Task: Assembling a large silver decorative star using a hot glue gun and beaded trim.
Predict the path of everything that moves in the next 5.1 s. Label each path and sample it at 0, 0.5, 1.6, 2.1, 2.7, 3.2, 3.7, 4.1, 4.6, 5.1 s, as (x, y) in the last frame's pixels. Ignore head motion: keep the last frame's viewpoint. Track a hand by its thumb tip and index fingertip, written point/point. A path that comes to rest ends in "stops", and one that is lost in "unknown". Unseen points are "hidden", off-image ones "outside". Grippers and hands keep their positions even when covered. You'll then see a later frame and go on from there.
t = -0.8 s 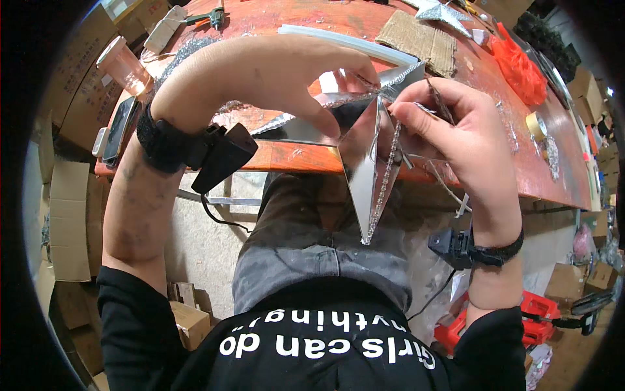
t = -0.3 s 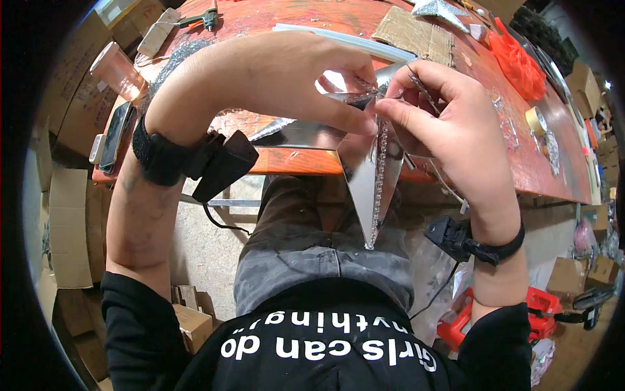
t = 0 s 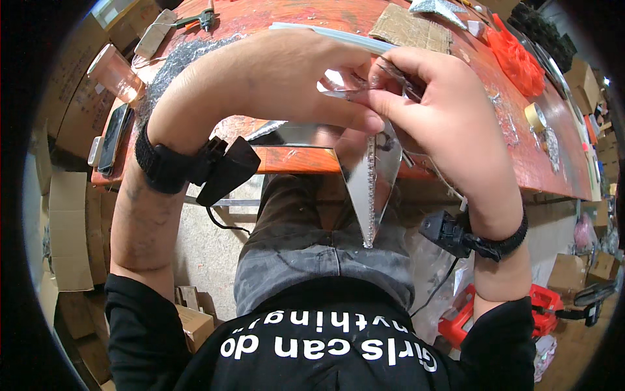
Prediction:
large silver star: (369, 119) (369, 123) (369, 119) (370, 118) (376, 113) stops
silver beaded trim strand: (371, 170) (369, 171) (371, 170) (372, 169) (377, 166) (378, 167) (377, 165) (377, 157) stops
small metal snips: (401, 79) (395, 77) (411, 77) (409, 78) hidden hidden (450, 103) (421, 81) (415, 92) (406, 94)
left hand: (363, 124)/(366, 77) (360, 123)/(373, 70) (363, 116)/(361, 73) (362, 118)/(357, 69) (362, 116)/(358, 76) (367, 117)/(362, 77) (364, 109)/(361, 76) (351, 84)/(357, 76) (364, 87)/(366, 75) (369, 83)/(363, 73)
right hand: (380, 92)/(389, 89) (381, 88)/(382, 84) (388, 86)/(392, 76) (392, 82)/(393, 70) (427, 176)/(422, 164) (402, 255)/(399, 221) (444, 108)/(443, 91) (431, 87)/(420, 80) (407, 100)/(406, 87) (395, 102)/(395, 85)

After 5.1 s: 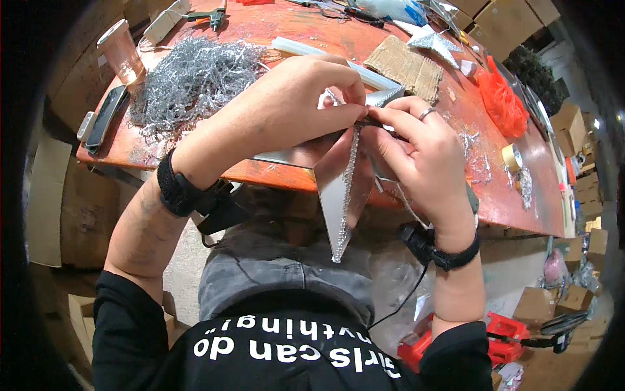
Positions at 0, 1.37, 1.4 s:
small metal snips: (385, 127) (382, 155) (382, 154)
left hand: (352, 113)/(349, 102) (163, 139)/(156, 142) (158, 145)/(151, 146)
right hand: (373, 133)/(376, 117) (379, 155)/(371, 132) (379, 155)/(370, 130)

